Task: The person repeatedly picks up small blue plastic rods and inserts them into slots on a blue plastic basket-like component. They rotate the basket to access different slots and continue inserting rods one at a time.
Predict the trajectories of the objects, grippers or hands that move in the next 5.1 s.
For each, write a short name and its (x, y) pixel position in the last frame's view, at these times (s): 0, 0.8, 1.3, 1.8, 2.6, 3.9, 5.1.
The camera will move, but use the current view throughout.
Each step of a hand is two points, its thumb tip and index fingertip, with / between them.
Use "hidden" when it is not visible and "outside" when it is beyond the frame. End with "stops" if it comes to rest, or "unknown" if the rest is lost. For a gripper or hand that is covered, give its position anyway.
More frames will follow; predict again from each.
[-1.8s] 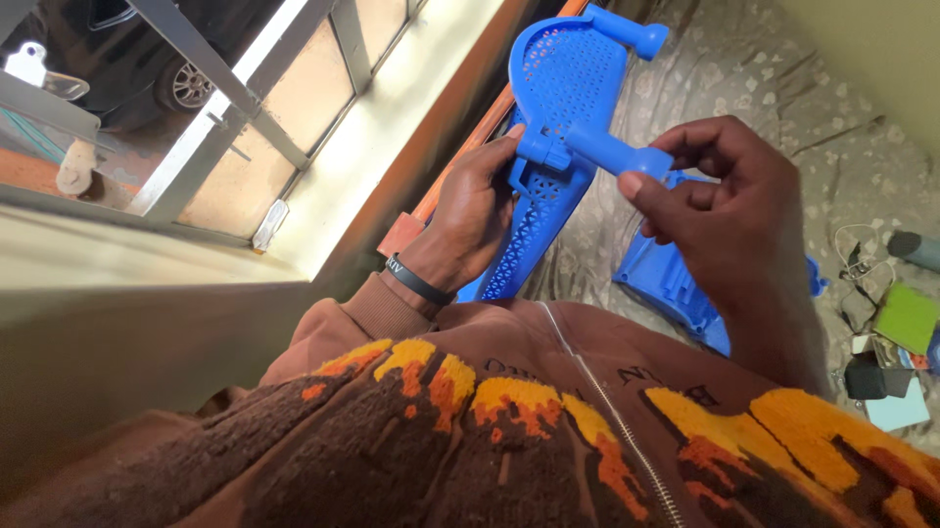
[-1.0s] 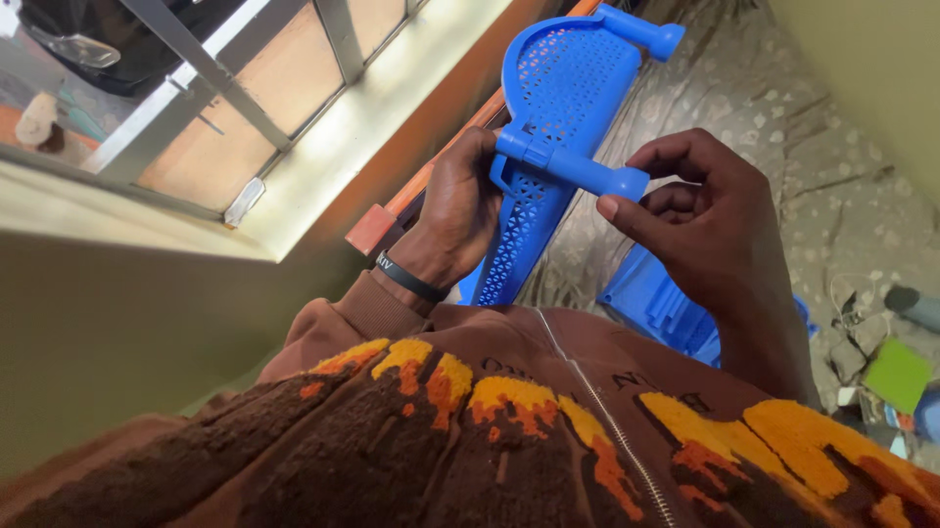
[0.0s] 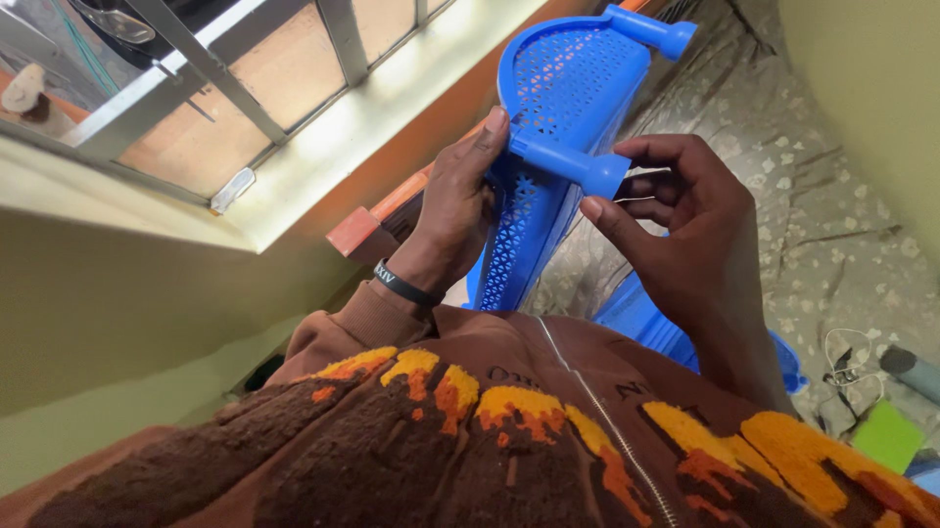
short blue flared plastic leg: (580, 167) (544, 151) (541, 150) (539, 155) (541, 158) stops
left hand: (493, 113)/(543, 123) (468, 80)/(527, 111) (472, 81)/(527, 120) (474, 79)/(532, 113) (479, 84)/(537, 116) (483, 82)/(541, 116) (486, 84)/(539, 124)
right hand: (591, 209)/(621, 155) (553, 183)/(579, 164) (537, 199)/(578, 142) (540, 199)/(578, 165) (535, 200)/(581, 162) (529, 209)/(579, 157) (547, 172)/(556, 210)

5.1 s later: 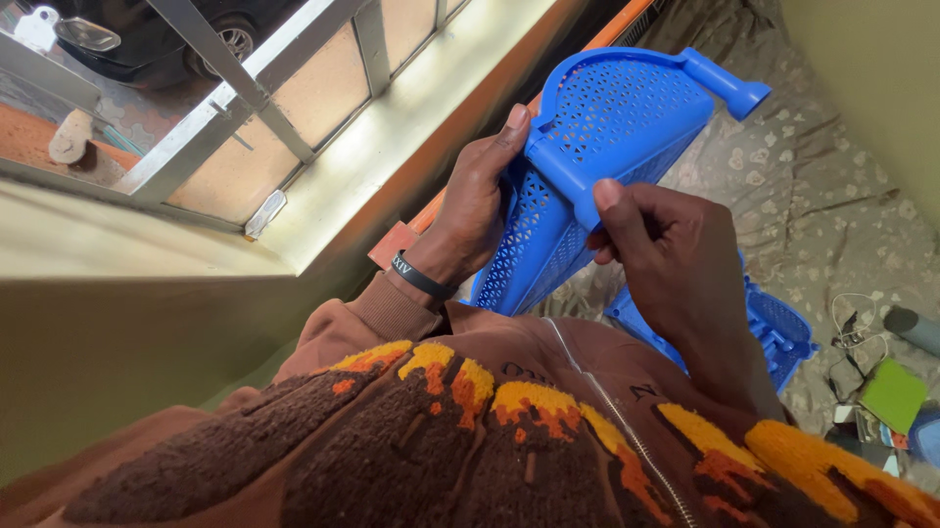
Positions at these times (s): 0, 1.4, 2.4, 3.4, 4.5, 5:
left hand: (514, 106)/(567, 140) (516, 112)/(566, 139) (521, 109)/(567, 155) (525, 114)/(573, 142) (524, 113)/(568, 156) (530, 115)/(572, 161)
right hand: (588, 194)/(593, 226) (563, 237)/(619, 180) (587, 196)/(594, 210) (586, 204)/(613, 188) (587, 199)/(595, 209) (633, 173)/(580, 231)

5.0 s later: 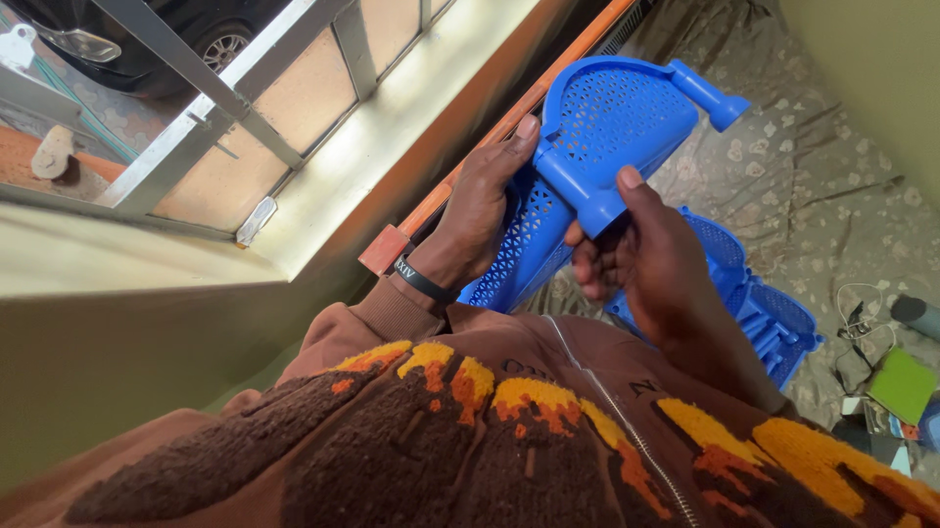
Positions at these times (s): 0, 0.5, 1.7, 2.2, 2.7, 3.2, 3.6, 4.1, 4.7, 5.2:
blue perforated plastic basket: (573, 173) (566, 174) (585, 177) (574, 174) (587, 172) (587, 169) (593, 169) (579, 166) stops
short blue flared plastic leg: (582, 194) (573, 185) (584, 191) (599, 192) (609, 192) (608, 198) (597, 207) (594, 189) (599, 190) (601, 190)
left hand: (524, 119)/(568, 164) (516, 118)/(561, 154) (539, 123)/(575, 183) (541, 121)/(572, 176) (555, 123)/(587, 178) (543, 119)/(579, 186) (538, 125)/(578, 192) (528, 109)/(572, 170) (533, 111)/(576, 179) (539, 112)/(576, 178)
right hand: (627, 174)/(577, 233) (584, 204)/(596, 225) (607, 186)/(590, 230) (582, 216)/(624, 205) (613, 197)/(606, 238) (649, 175)/(609, 243) (641, 183)/(584, 253) (579, 226)/(626, 181) (585, 216)/(618, 203) (616, 195)/(602, 237)

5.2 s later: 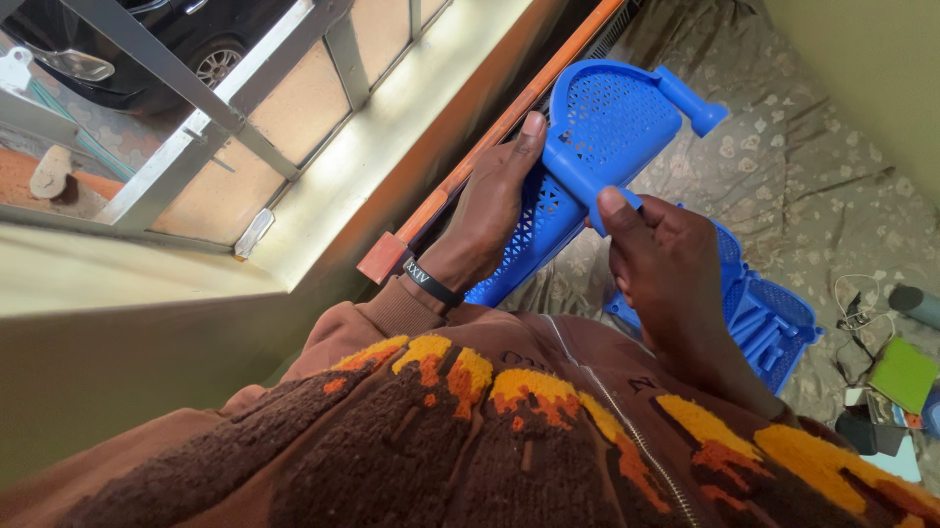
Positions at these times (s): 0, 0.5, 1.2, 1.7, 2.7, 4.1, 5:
blue perforated plastic basket: (573, 173) (578, 171) (579, 171) (600, 191) (580, 183) (575, 178) (576, 186)
short blue flared plastic leg: (593, 191) (594, 200) (583, 200) (577, 205) (574, 206) (593, 198) (592, 198)
left hand: (530, 116)/(569, 179) (538, 119)/(557, 188) (530, 123)/(560, 176) (534, 130)/(559, 182) (526, 137)/(539, 190) (539, 132)/(549, 181) (551, 128)/(561, 177)
right hand: (607, 195)/(595, 237) (632, 190)/(591, 244) (568, 243)/(606, 211) (560, 243)/(598, 230) (614, 204)/(575, 263) (580, 237)/(620, 195) (586, 225)/(609, 215)

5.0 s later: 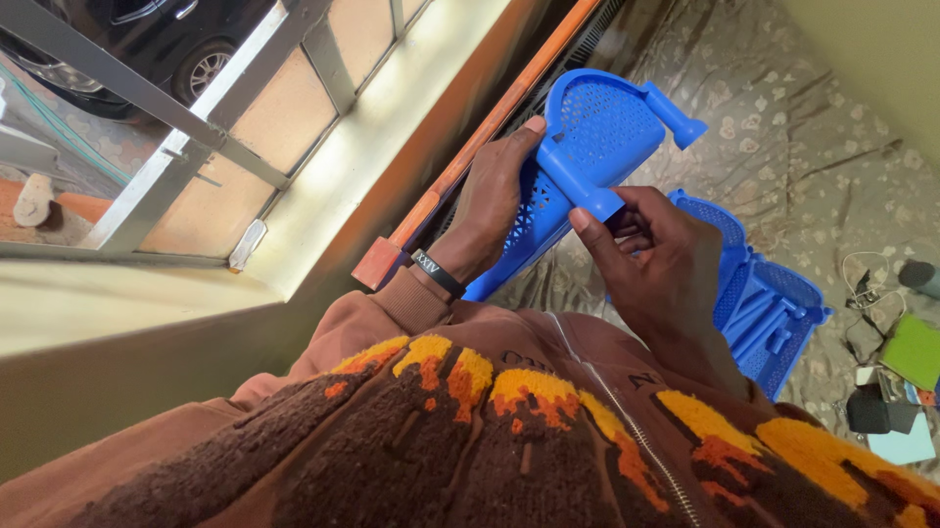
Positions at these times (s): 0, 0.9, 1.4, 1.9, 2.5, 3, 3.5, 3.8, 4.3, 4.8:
blue perforated plastic basket: (566, 176) (562, 172) (560, 170) (566, 178) (565, 156) (579, 149) (557, 159) (623, 153) (593, 166) (615, 163)
short blue flared plastic leg: (582, 188) (569, 190) (572, 182) (575, 186) (590, 175) (606, 191) (579, 165) (646, 172) (642, 172) (662, 179)
left hand: (535, 119)/(549, 168) (524, 123)/(537, 165) (519, 118)/(539, 147) (528, 116)/(546, 161) (528, 119)/(546, 149) (553, 150)/(554, 134) (506, 98)/(535, 137) (563, 118)/(591, 140) (576, 94)/(604, 113) (597, 109)/(613, 141)
right hand: (577, 216)/(600, 204) (609, 184)/(568, 227) (556, 218)/(596, 182) (557, 214)/(591, 201) (590, 190)/(602, 212) (601, 180)/(601, 212) (704, 136)/(688, 120) (847, 67)/(793, 21) (630, 161)/(662, 165) (674, 157)/(670, 172)

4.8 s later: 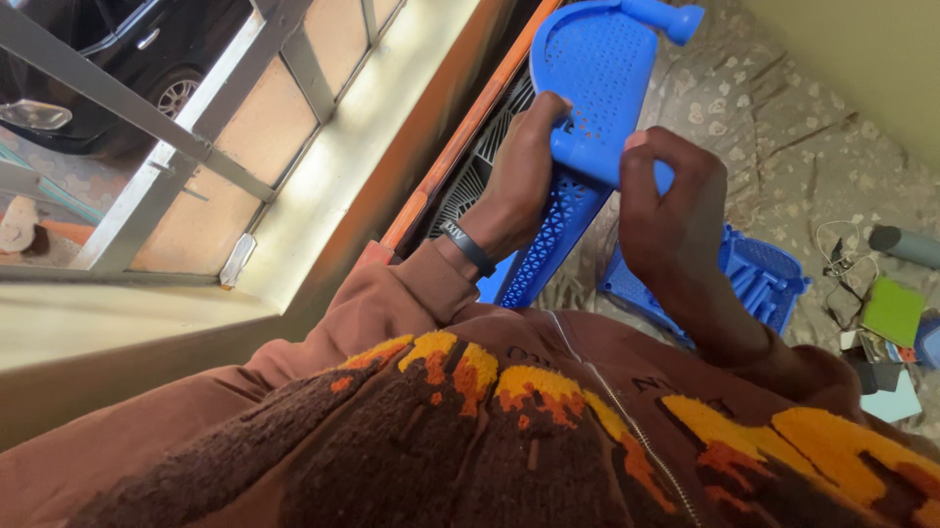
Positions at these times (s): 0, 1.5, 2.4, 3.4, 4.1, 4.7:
blue perforated plastic basket: (580, 154) (581, 159) (607, 179) (660, 167) (752, 164) (728, 170)
short blue flared plastic leg: (624, 166) (719, 93) hidden hidden hidden (755, 184)
short blue flared plastic leg: hidden (773, 288) (773, 288) (773, 288) (798, 312) hidden
left hand: (556, 102)/(576, 131) (624, 69)/(640, 102) (584, 282)/(566, 266) (667, 202)/(661, 208) (748, 170)/(736, 181) (714, 159)/(704, 172)
right hand: (633, 142)/(632, 158) (590, 188)/(595, 161) (603, 201)/(606, 202) (704, 266)/(688, 263) (769, 305)/(777, 318) (750, 317)/(785, 317)

